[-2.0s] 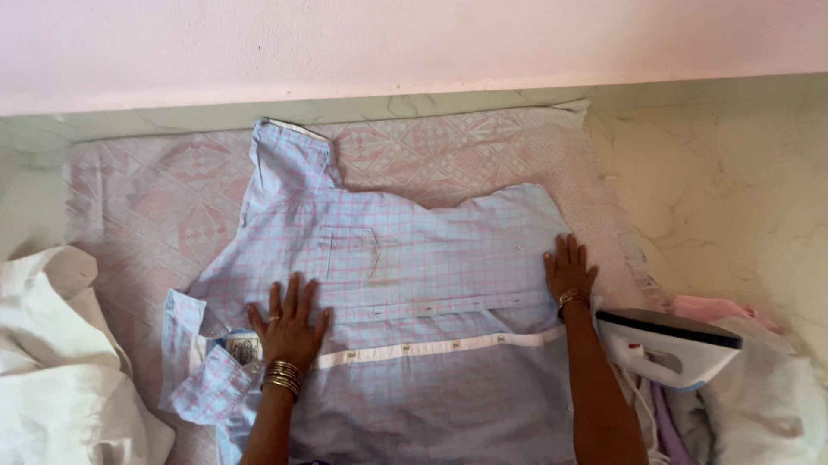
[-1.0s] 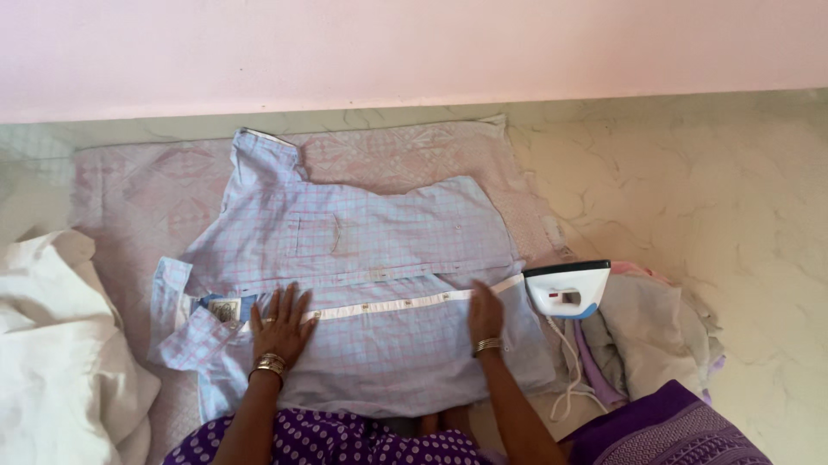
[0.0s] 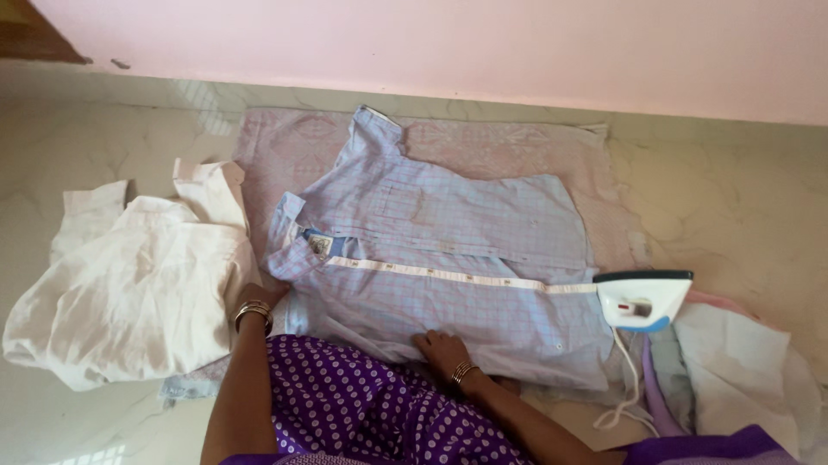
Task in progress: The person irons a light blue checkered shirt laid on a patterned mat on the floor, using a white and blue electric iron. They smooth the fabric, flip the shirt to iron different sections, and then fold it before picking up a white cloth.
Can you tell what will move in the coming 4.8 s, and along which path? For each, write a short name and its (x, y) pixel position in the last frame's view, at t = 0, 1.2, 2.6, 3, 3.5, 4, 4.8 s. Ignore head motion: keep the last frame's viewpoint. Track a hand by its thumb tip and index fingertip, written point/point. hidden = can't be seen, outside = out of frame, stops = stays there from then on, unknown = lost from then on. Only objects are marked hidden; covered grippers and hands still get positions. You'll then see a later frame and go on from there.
light blue checkered shirt: (433, 258) (425, 264) (404, 258) stops
white and blue electric iron: (642, 298) (642, 298) (624, 306) (624, 277) (532, 265) (538, 257) (546, 225)
left hand: (291, 286)/(263, 295) (241, 265)/(228, 272) (440, 318)/(439, 295) (441, 321)/(440, 297) (443, 308)/(442, 283) (444, 300)/(436, 272) (445, 272)/(432, 246)
right hand: (416, 359)/(414, 345) (391, 370)/(381, 350) (601, 326)/(625, 323) (625, 289)/(644, 289) (536, 266)/(559, 243) (545, 254)/(569, 237) (552, 219)/(572, 201)

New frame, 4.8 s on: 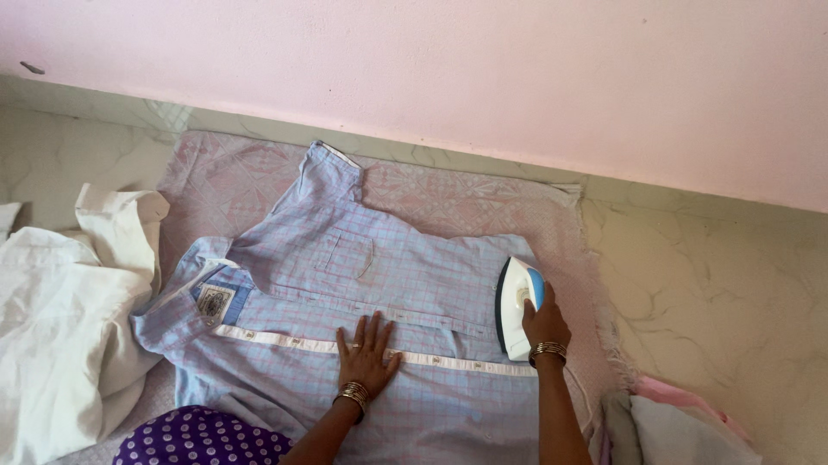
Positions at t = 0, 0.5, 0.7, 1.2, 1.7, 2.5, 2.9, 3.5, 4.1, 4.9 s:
light blue checkered shirt: (352, 320) (352, 320) (352, 320) (352, 320) (352, 320) (352, 320) (352, 320) (362, 328) (349, 321) (340, 296)
white and blue electric iron: (520, 305) (521, 289) (513, 290) (504, 273) (456, 277) (412, 280) (397, 279) (376, 274) (335, 245) (335, 245)
left hand: (400, 354)/(389, 319) (399, 351)/(389, 319) (400, 351)/(390, 320) (397, 348)/(389, 317) (397, 348)/(388, 317) (396, 350)/(387, 319) (307, 294)/(296, 268) (232, 276)/(206, 286) (211, 284)/(207, 289) (183, 282)/(181, 281)
right hand: (526, 302)/(550, 283) (528, 282)/(551, 264) (522, 289)/(545, 267) (515, 261)/(536, 242) (468, 268)/(489, 247) (431, 270)/(450, 246) (425, 275)/(439, 247) (419, 276)/(429, 248) (374, 221)/(383, 212) (302, 142)/(303, 141)

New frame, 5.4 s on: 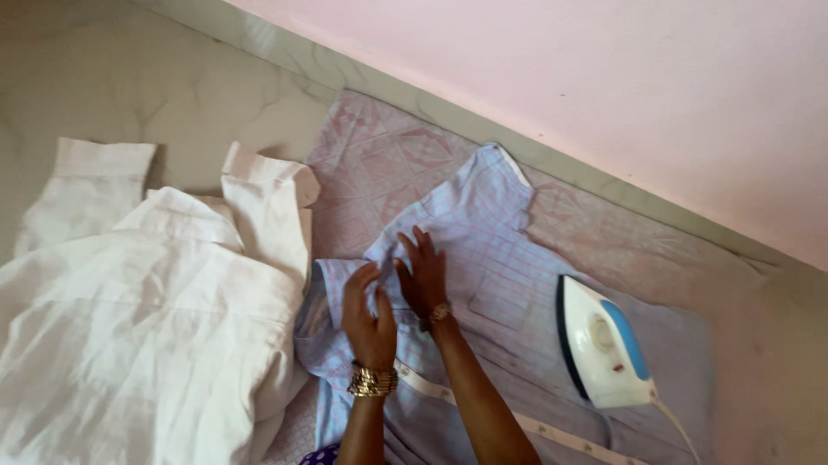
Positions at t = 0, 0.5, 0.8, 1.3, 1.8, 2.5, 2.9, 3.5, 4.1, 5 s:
white and blue electric iron: (602, 344) (593, 346) (589, 345) (551, 313) (544, 300) (499, 302) (466, 292) (423, 274) (408, 284) (413, 296)
left hand: (379, 292)/(376, 275) (409, 304)/(389, 276) (410, 311)/(391, 279) (410, 313)/(392, 280) (410, 313)/(392, 277) (408, 311)/(391, 275) (406, 309)/(391, 275) (404, 304)/(388, 275) (388, 300)/(387, 271) (401, 314)/(404, 327)
right hand: (397, 260)/(403, 233) (613, 366)/(637, 345) (606, 359)/(631, 332) (567, 319)/(589, 290) (564, 305)/(585, 276) (519, 309)/(538, 275) (490, 297)/(507, 262) (454, 278)/(467, 241) (443, 287)/(449, 246) (450, 298)/(453, 257)

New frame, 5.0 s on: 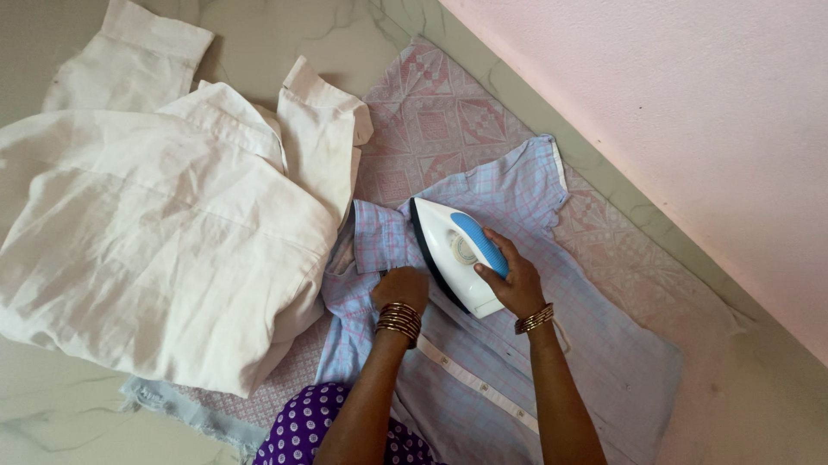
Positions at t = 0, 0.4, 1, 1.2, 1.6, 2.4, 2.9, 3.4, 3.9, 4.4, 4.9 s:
light blue checkered shirt: (481, 331) (481, 331) (478, 333) (480, 335) (476, 349) stops
white and blue electric iron: (457, 254) (456, 254) (453, 262) (453, 267) (457, 288) (487, 308) (482, 286) (471, 246) (457, 257) (455, 257) (469, 237)
left hand: (414, 274)/(412, 287) (405, 257)/(386, 255) (390, 259)/(387, 236) (390, 261)/(386, 237) (386, 255)/(384, 235) (431, 270)/(431, 246) (432, 275)/(435, 254) (431, 277)/(434, 254) (426, 274)/(419, 243) (422, 272)/(412, 245) (431, 280)/(417, 245)
right hand: (475, 268)/(488, 230) (475, 270)/(487, 232) (473, 280)/(480, 241) (475, 286)/(481, 247) (480, 308)/(482, 270) (503, 328)/(518, 295) (495, 301)/(514, 269) (482, 258)/(502, 227) (476, 272)/(484, 235) (476, 273)/(479, 235) (481, 247)/(506, 213)

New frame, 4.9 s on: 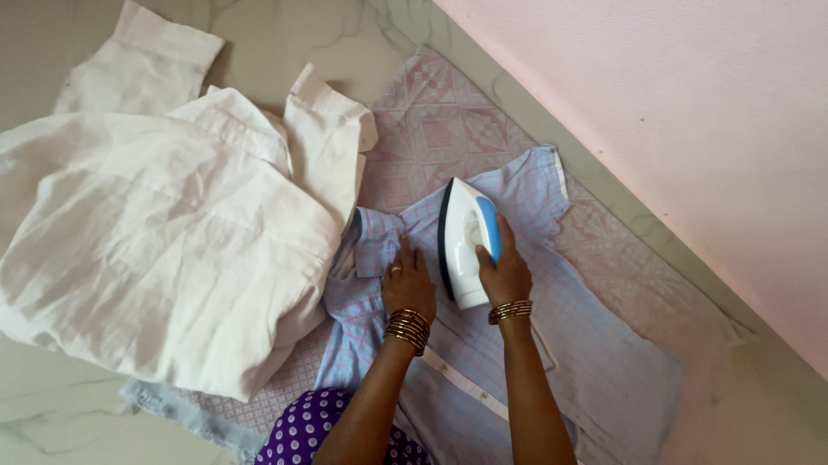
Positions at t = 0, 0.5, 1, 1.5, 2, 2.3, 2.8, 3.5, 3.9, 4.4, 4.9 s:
white and blue electric iron: (467, 239) (496, 290) (544, 320) (563, 337) (575, 361) (570, 353) (585, 365) (579, 399) (591, 438) (604, 405) (620, 408)
left hand: (429, 281)/(415, 247) (438, 296)/(416, 252) (444, 302)/(434, 254) (439, 300)/(428, 251) (435, 296)/(425, 250) (431, 303)/(435, 268) (461, 346)/(464, 308) (457, 341)/(462, 304) (497, 370)/(506, 337) (514, 406)/(518, 368) (505, 396)/(510, 358)
right hand: (479, 248)/(503, 214) (507, 301)/(536, 271) (557, 330)/(595, 313) (576, 345)/(611, 330) (591, 373)/(627, 362) (586, 363)/(619, 351) (598, 372)/(633, 367) (594, 406)/(627, 393) (604, 451)/(640, 443) (616, 418)/(650, 402) (638, 421)/(668, 406)

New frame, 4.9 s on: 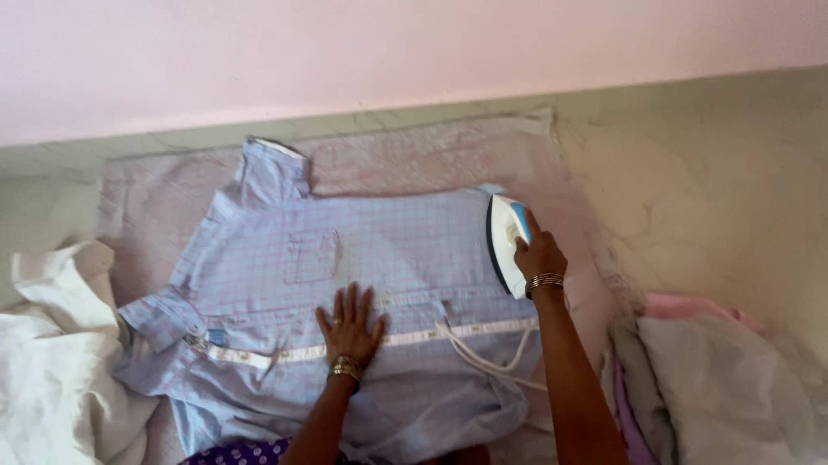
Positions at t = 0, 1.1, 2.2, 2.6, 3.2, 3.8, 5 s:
white and blue electric iron: (508, 242) (587, 273) (639, 342) (621, 336) (610, 350) stops
left hand: (382, 317)/(367, 288) (379, 315)/(366, 285) (459, 432)/(455, 396) (457, 457)/(456, 415) (450, 435)/(457, 414) (435, 422)/(446, 412) (282, 429)/(275, 402)
right hand: (518, 241)/(529, 208) (599, 286)/(630, 269) (614, 352)/(678, 364) (601, 356)/(633, 353) (590, 378)/(641, 363) (525, 407)/(530, 386) (511, 346)/(513, 330)

